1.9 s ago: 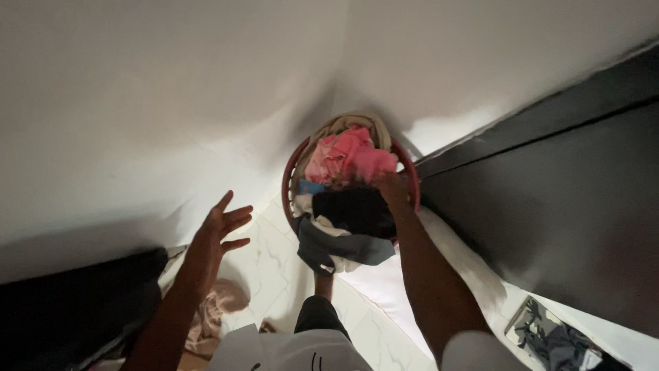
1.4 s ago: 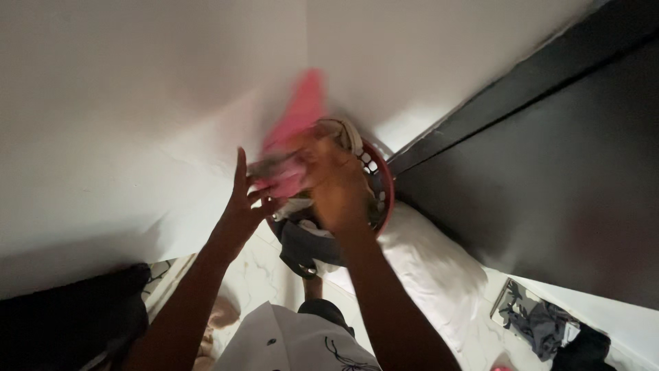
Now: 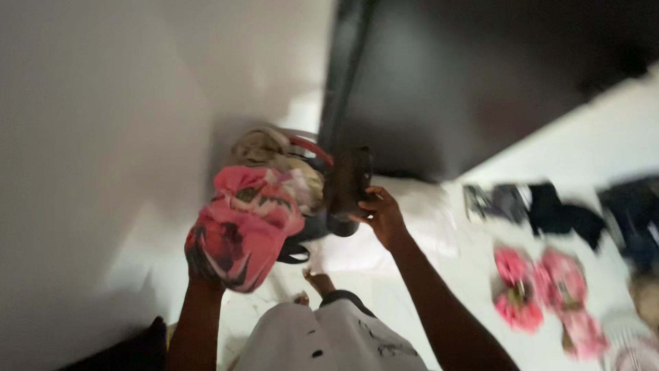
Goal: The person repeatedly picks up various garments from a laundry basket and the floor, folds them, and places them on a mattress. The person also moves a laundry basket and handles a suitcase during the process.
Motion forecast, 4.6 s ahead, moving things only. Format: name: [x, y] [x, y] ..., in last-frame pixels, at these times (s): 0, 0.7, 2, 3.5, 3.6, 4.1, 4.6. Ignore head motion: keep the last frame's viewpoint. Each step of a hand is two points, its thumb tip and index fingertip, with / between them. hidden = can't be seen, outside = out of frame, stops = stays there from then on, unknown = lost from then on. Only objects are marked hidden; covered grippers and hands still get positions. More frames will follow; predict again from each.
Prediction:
pink floral garment: [245, 225] [400, 257] outside outside outside outside outside
black cap: [348, 191] [499, 352] outside [603, 363] stops
left hand: [239, 243]/[208, 228] [398, 262]/[398, 230] outside outside outside outside outside
right hand: [362, 202]/[367, 191] outside outside outside outside outside outside

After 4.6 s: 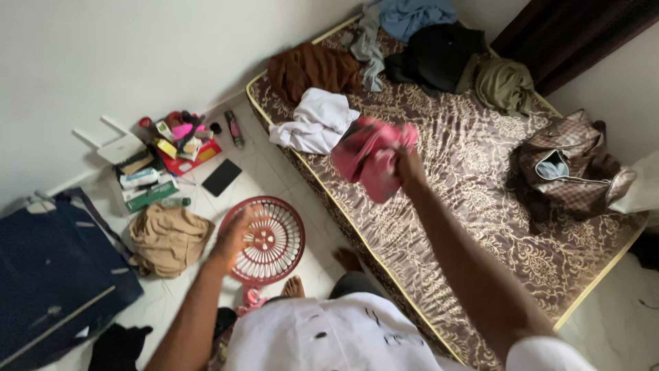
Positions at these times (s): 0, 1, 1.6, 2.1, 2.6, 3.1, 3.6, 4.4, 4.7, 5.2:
pink floral garment: [373, 155] [419, 161] stops
left hand: [245, 208]/[261, 206] outside/[198, 347] outside outside outside outside unknown
right hand: [397, 145]/[395, 154] [292, 203]/[289, 193] outside outside outside outside outside outside outside outside

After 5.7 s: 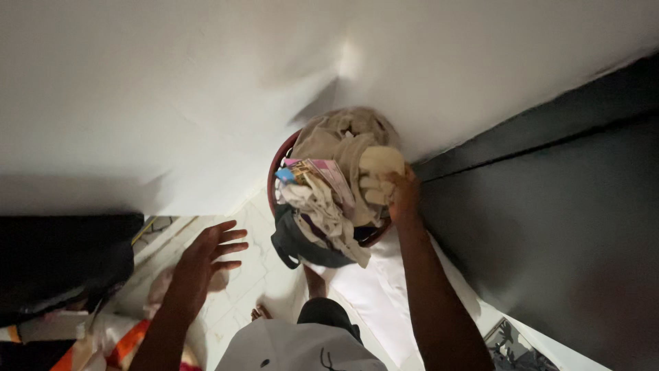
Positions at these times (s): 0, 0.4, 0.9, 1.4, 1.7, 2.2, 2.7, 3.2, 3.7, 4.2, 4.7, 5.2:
beige sweatshirt: [358, 160] [385, 173] [326, 324] outside outside outside outside outside outside outside outside outside
left hand: [213, 231]/[234, 226] [257, 255]/[266, 234] [354, 296]/[371, 273] outside outside outside outside outside outside unknown
right hand: [388, 176]/[391, 165] [422, 176]/[443, 127] outside outside outside outside outside outside outside unknown

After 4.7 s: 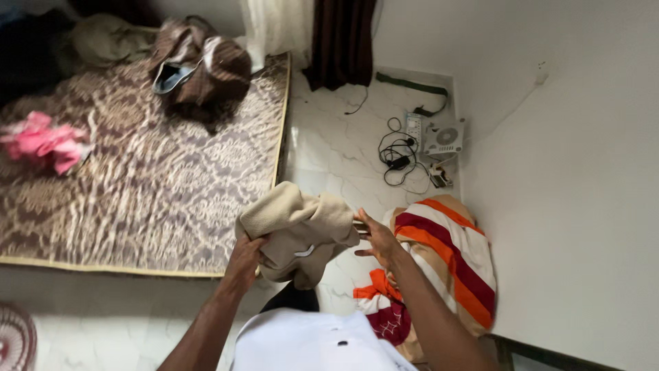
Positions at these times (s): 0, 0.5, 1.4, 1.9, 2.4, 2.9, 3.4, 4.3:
beige sweatshirt: [297, 233] [315, 171] [372, 63] [341, 85] [341, 85] hidden hidden hidden
left hand: [268, 236]/[270, 225] [301, 136]/[301, 132] [371, 10]/[357, 2] [250, 191]/[239, 198] outside outside outside outside
right hand: [363, 209]/[351, 218] [385, 109]/[385, 120] outside [280, 55]/[275, 60] [162, 183]/[158, 181] [60, 301]/[70, 289] outside outside

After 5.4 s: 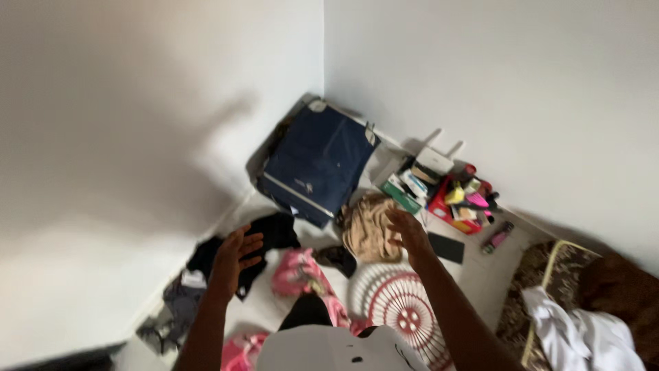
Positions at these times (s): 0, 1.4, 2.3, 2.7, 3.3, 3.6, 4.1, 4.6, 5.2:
navy suitcase with hinged lid: [317, 162] [305, 134] [330, 138] [387, 181] [371, 166] stops
black garment with white stitching: hidden hidden [266, 101] [266, 101] [277, 114] [285, 114] [271, 107] [207, 109] [212, 157]
left hand: [240, 233]/[249, 228] [264, 117]/[252, 118] [285, 134]/[289, 140] [293, 135]/[294, 141] [273, 131]/[248, 125] [271, 131]/[260, 132] [247, 113]/[248, 113] [181, 106]/[182, 107] [147, 118]/[171, 101]
right hand: [396, 217]/[391, 212] [349, 133]/[356, 137] [334, 152]/[331, 155] [387, 178]/[391, 191] [316, 197]/[314, 193] [344, 247]/[346, 247] [345, 206]/[343, 210] [309, 190]/[299, 198] [275, 145]/[268, 144]

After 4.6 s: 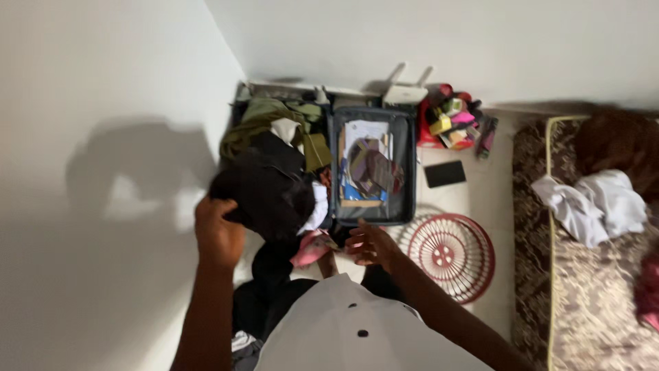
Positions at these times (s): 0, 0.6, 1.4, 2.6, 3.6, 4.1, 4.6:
black garment with white stitching: [263, 194] [278, 238] [331, 185] [436, 183] [458, 252] outside outside
left hand: [225, 196]/[225, 196] [212, 233]/[223, 200] [296, 159]/[308, 156] [410, 143]/[425, 147] [448, 235]/[457, 247] [457, 350]/[472, 357] outside
right hand: [360, 221]/[347, 230] [312, 189]/[303, 190] [368, 160]/[363, 163] [436, 233]/[446, 214] [459, 291]/[455, 279] outside outside

